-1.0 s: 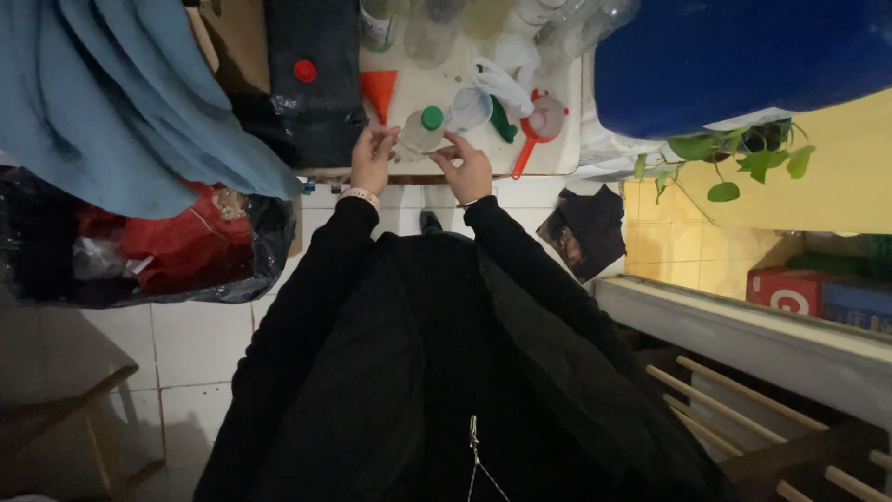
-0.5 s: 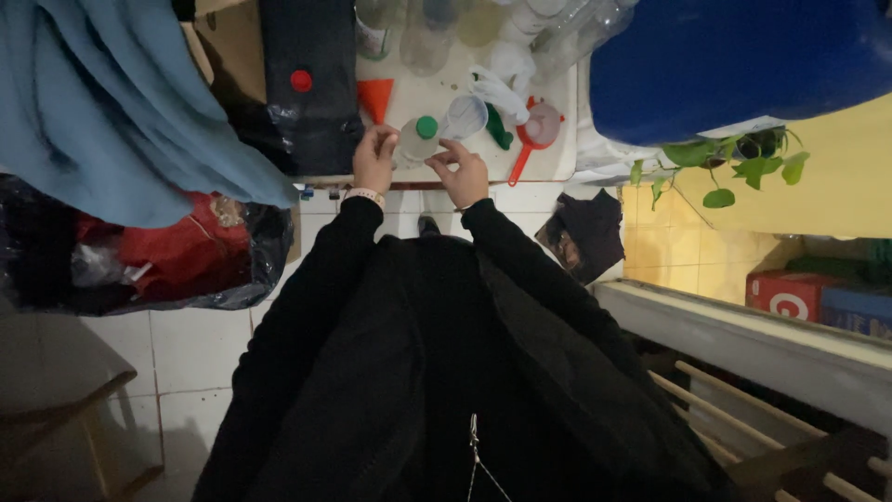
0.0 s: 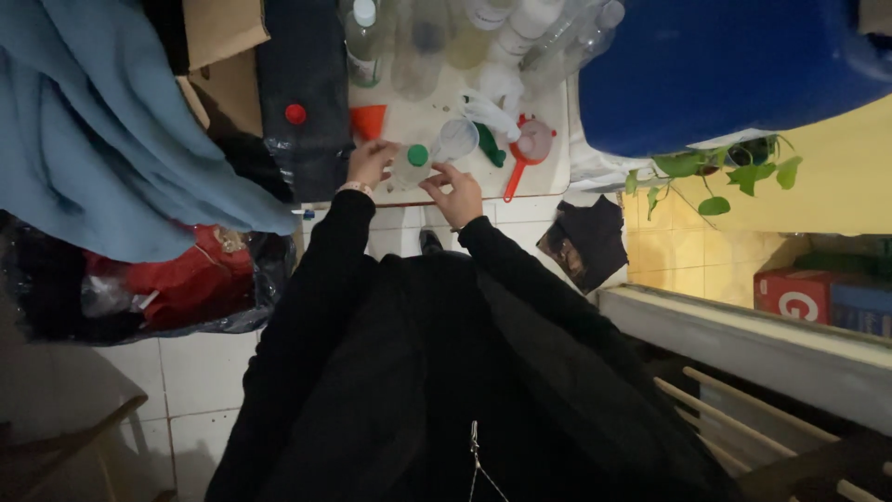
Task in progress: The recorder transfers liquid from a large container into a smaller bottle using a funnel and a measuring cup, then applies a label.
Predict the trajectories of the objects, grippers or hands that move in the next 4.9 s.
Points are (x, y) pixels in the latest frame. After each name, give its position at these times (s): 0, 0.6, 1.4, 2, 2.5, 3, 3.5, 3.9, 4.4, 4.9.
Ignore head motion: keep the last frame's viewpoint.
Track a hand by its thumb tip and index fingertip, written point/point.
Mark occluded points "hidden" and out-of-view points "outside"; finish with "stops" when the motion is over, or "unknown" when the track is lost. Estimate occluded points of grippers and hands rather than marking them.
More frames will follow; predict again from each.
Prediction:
small clear bottle with green cap and ALCOHOL label: (411, 165) (406, 171) (326, 123) (310, 140) (316, 125) (309, 144) (321, 138) (330, 155) (357, 162) (361, 128)
strip of clear tape: (413, 173) hidden hidden (379, 127) (373, 124) (376, 146) (386, 133) (375, 140) hidden hidden
left hand: (396, 144)/(396, 146) (427, 171)/(407, 142) (334, 37)/(323, 48) (291, 40)/(308, 62) (286, 32)/(305, 55) (276, 48)/(299, 68) (294, 55)/(311, 72) (292, 73)/(317, 88) (329, 93)/(354, 104) (340, 27)/(363, 58)
right hand: (422, 184)/(431, 166) (419, 193)/(424, 169) (398, 136)/(402, 93) (398, 121)/(375, 72) (394, 136)/(387, 29) (410, 134)/(382, 32) (397, 122)/(408, 63) (377, 120)/(387, 57) (384, 127)/(377, 80) (406, 155)/(372, 136)

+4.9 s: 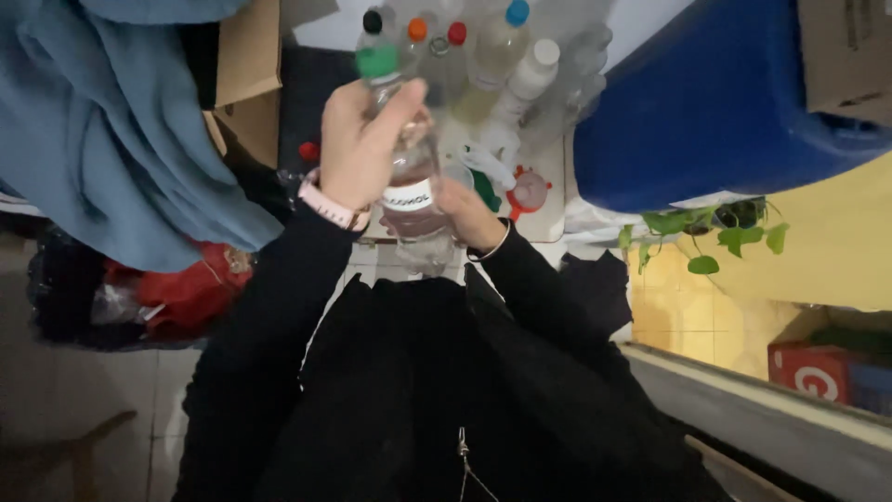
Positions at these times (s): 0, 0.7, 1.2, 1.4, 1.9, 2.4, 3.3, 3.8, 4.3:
small clear bottle with green cap and ALCOHOL label: (406, 167) (440, 195) (419, 182) (409, 206) (421, 245) (431, 210) (432, 161) stops
large clear uncapped plastic bottle: (433, 86) (433, 86) (433, 86) (433, 86) (433, 86) (433, 86) (501, 54) (396, 200) (380, 277)
left hand: (409, 92)/(417, 116) (425, 106)/(461, 131) (416, 100)/(434, 104) (429, 118)/(412, 152) (447, 239)/(428, 247) (451, 220)/(434, 218) (390, 175)/(377, 156) (443, 261)/(342, 194) (389, 302)/(359, 273)
right hand: (432, 196)/(403, 180) (491, 237)/(403, 226) (404, 258)/(400, 214) (401, 271)/(396, 238) (426, 282)/(412, 238) (525, 213)/(508, 234) (476, 88)/(530, 33) (433, 249)/(454, 162) (434, 244)/(415, 209)

